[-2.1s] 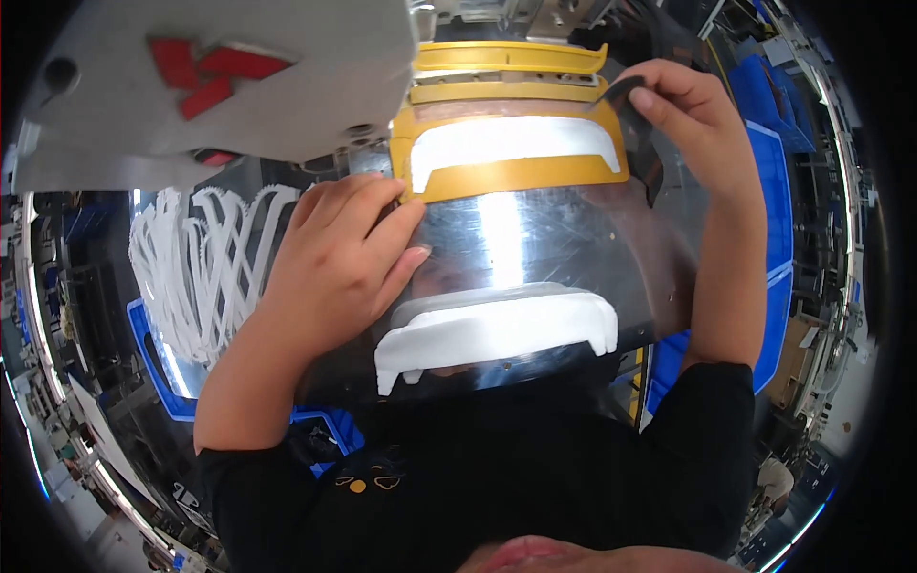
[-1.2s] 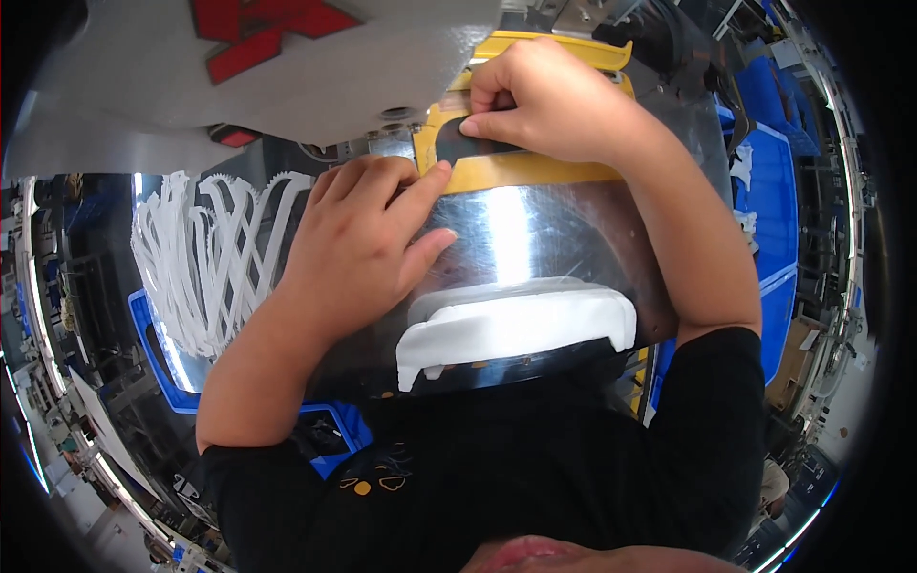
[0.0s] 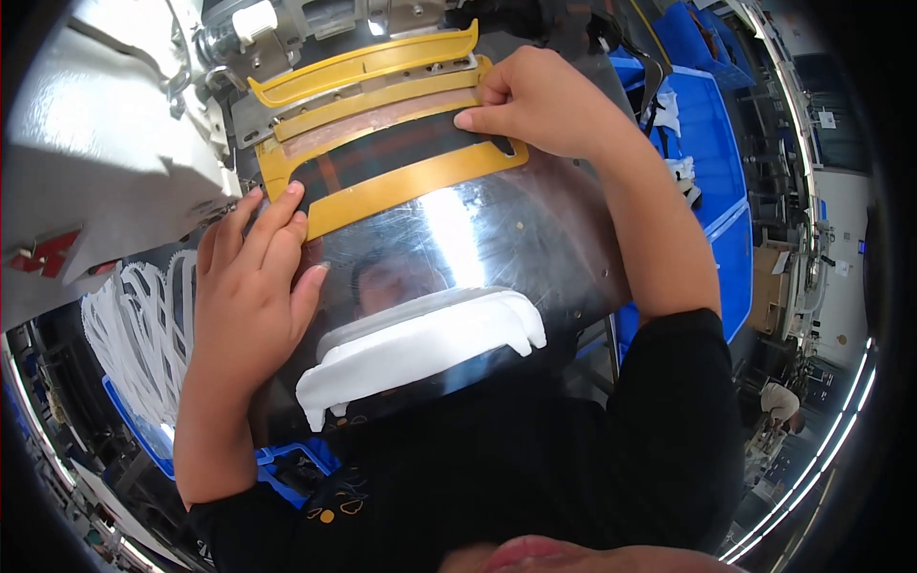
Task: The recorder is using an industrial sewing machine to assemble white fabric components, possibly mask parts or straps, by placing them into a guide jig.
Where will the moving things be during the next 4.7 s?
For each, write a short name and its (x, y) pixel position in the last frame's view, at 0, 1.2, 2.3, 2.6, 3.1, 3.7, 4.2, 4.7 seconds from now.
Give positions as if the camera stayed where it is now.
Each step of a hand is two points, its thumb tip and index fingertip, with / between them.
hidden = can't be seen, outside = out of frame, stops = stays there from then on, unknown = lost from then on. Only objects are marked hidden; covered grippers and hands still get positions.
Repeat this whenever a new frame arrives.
yellow hinged guide jig: (387, 140) (387, 140) (318, 184) (304, 191) (304, 191) (335, 178) (352, 136) (346, 118)
left hand: (305, 269)/(293, 224) (304, 273)/(293, 225) (327, 276)/(299, 218) (331, 282)/(298, 216) (334, 294)/(294, 222) (340, 303)/(310, 234) (320, 293)/(291, 233) (305, 273)/(263, 209)
right hand: (459, 124)/(494, 123) (528, 132)/(508, 129) (472, 139)/(432, 141) (447, 172)/(406, 175) (433, 192)/(402, 183) (421, 209)/(401, 190) (434, 166)/(421, 144) (431, 141)/(414, 120)

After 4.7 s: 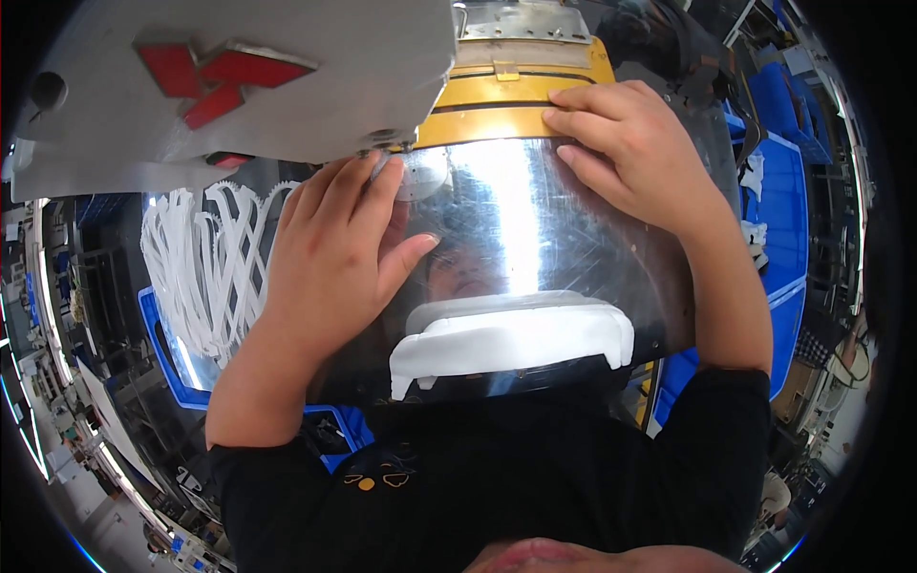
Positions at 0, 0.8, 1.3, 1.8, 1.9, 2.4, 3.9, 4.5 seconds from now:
yellow hinged guide jig: (502, 100) (488, 115) (462, 121) (419, 123) (415, 125) (396, 137) (364, 154) (358, 168)
left hand: (416, 238)/(392, 163) (375, 206)/(339, 142) (389, 225)/(370, 149) (376, 223)/(363, 152) (375, 219)/(359, 150) (368, 216)/(339, 151) (358, 212)/(316, 151) (396, 247)/(343, 196)
right hand: (570, 147)/(558, 122) (566, 156)/(555, 138) (552, 166)/(534, 143) (537, 176)/(513, 151) (535, 179)/(511, 152) (536, 187)/(509, 156) unknown

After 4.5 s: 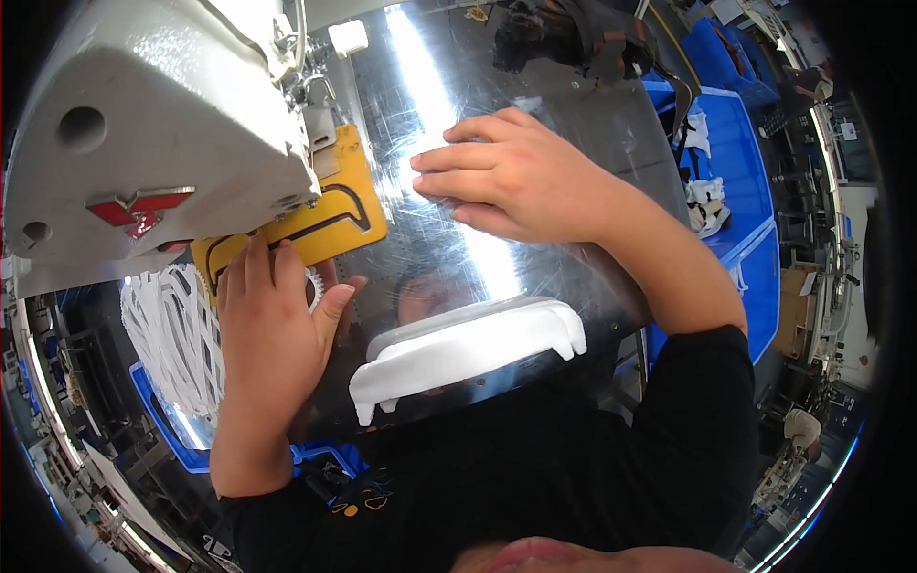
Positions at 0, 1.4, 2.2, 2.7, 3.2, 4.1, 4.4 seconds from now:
yellow hinged guide jig: (298, 222) (365, 190) (444, 155) (437, 152) (437, 152) (434, 166) (431, 166)
dark plaid fabric piece: hidden hidden (451, 166) (443, 169) (443, 165) (134, 352) (167, 412)
left hand: (344, 287)/(289, 251) (360, 301)/(349, 244) (310, 284)/(320, 249) (318, 283)/(325, 248) (316, 281)/(321, 244) (133, 430)/(128, 414) (177, 432)/(165, 431)
right hand: (460, 208)/(427, 184) (468, 193)/(479, 174) (523, 108)/(511, 91) (490, 209)/(503, 191) (482, 160)/(483, 130) (552, 164)/(540, 139) (525, 171)/(512, 150)

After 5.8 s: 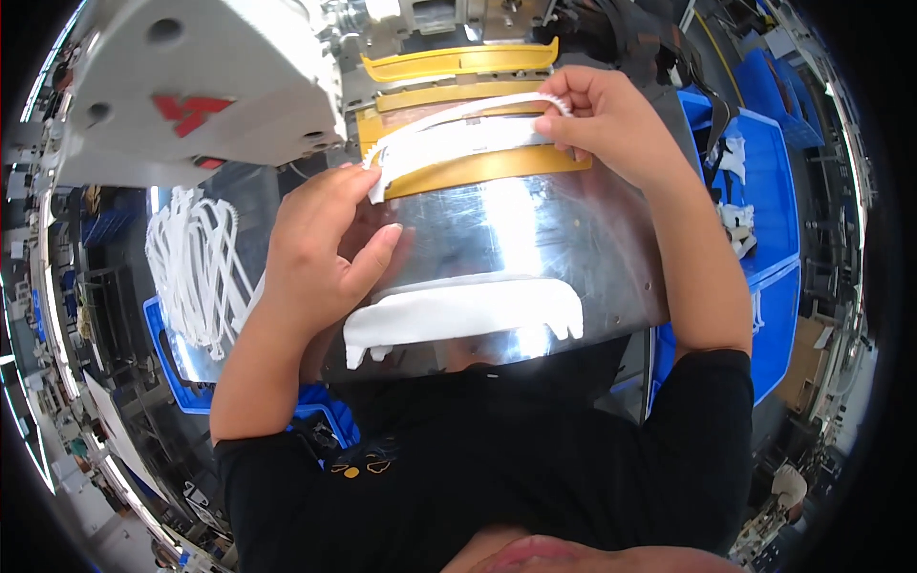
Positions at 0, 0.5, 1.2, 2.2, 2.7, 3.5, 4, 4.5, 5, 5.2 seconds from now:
white serrated strip: (458, 110) (470, 120) (475, 125) (448, 126) (448, 126) hidden hidden hidden hidden hidden
white curved fabric piece: (464, 312) (464, 312) (464, 312) (464, 312) (470, 308) (457, 135) (454, 137) (457, 137) (478, 132) (481, 132)
left hand: (382, 232)/(371, 167) (402, 242)/(384, 173) (398, 241)/(385, 176) (399, 278)/(376, 239) (429, 304)/(398, 292) (394, 240)/(386, 231) (409, 234)/(402, 181) (401, 224)/(394, 180) (389, 223)/(383, 182) (388, 221)/(383, 180)
right hand: (537, 129)/(536, 114) (544, 130)/(561, 102) (559, 141)/(589, 115) (518, 174)/(497, 143) (498, 232)/(476, 174) (462, 126)/(469, 123) (456, 129)/(470, 125) (477, 134)/(496, 116) (545, 130)/(573, 135) (546, 134)/(580, 138)

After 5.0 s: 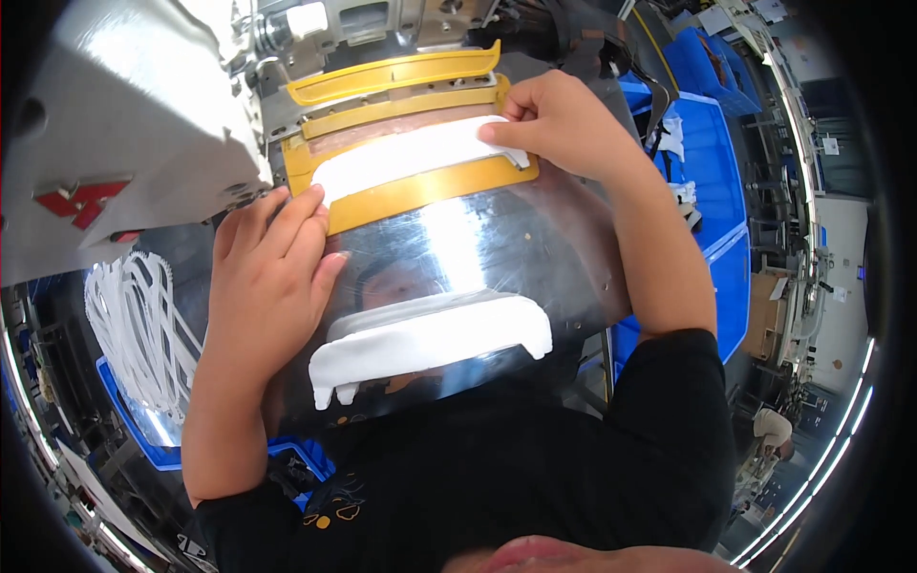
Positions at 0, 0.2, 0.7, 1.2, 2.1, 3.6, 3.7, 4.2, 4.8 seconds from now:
white curved fabric piece: (415, 152) (418, 151) (419, 153) (421, 151) (296, 190) (296, 190) (296, 190) (296, 190) hidden
dark plaid fabric piece: hidden hidden hidden hidden outside (379, 198) (380, 204) (377, 178) (377, 169)
left hand: (328, 259)/(317, 215) (327, 257)/(316, 213) (324, 258)/(313, 216) (338, 254)/(331, 207) (347, 270)/(329, 228) (317, 245)/(296, 211) (316, 243)/(296, 212) (312, 244)/(306, 222) (339, 270)/(335, 217)
right hand: (484, 137)/(513, 139) (485, 141)/(521, 141) (531, 161)/(507, 148) (519, 160)/(496, 147) outside (342, 170)/(357, 158) (339, 180)/(355, 166) (347, 165)/(364, 153) (341, 172)/(370, 151)

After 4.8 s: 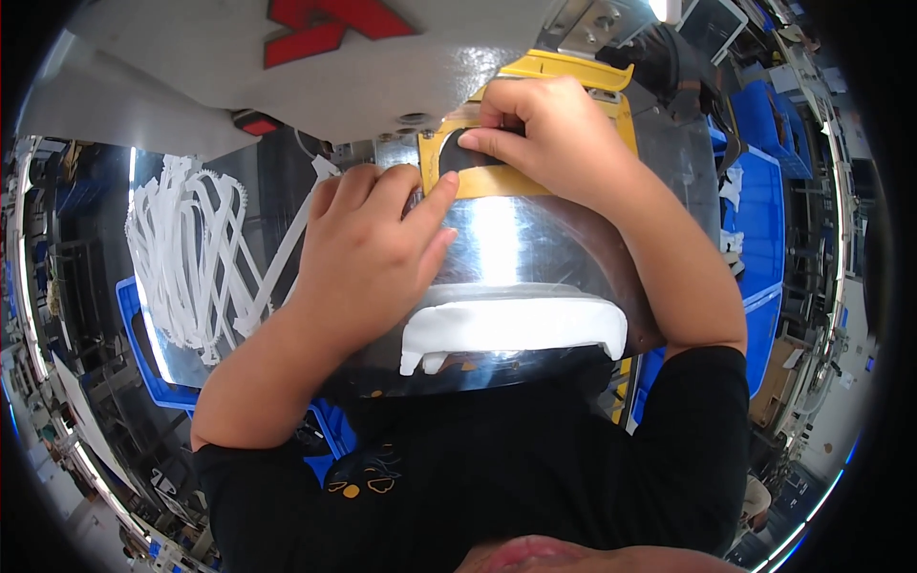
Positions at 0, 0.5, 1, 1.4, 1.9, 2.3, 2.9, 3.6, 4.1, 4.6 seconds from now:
dark plaid fabric piece: (499, 150) (500, 146) (499, 148) (519, 145) (530, 147) (532, 149) (518, 152) (517, 151) (534, 153) (531, 152)
left hand: (437, 239)/(449, 186) (439, 238)/(447, 181) (439, 225)/(446, 178) (444, 229)/(442, 182) (424, 233)/(421, 181) (416, 237)/(415, 185) (416, 245)/(415, 189) stops
right hand: (462, 144)/(489, 131) (465, 150)/(496, 132) (462, 144)/(503, 133) (523, 142)/(556, 134) (582, 145)/(603, 154) (619, 179)/(633, 168) (573, 198)/(568, 169) (578, 189)/(568, 154) (614, 176)/(627, 153) (650, 208)/(627, 188)

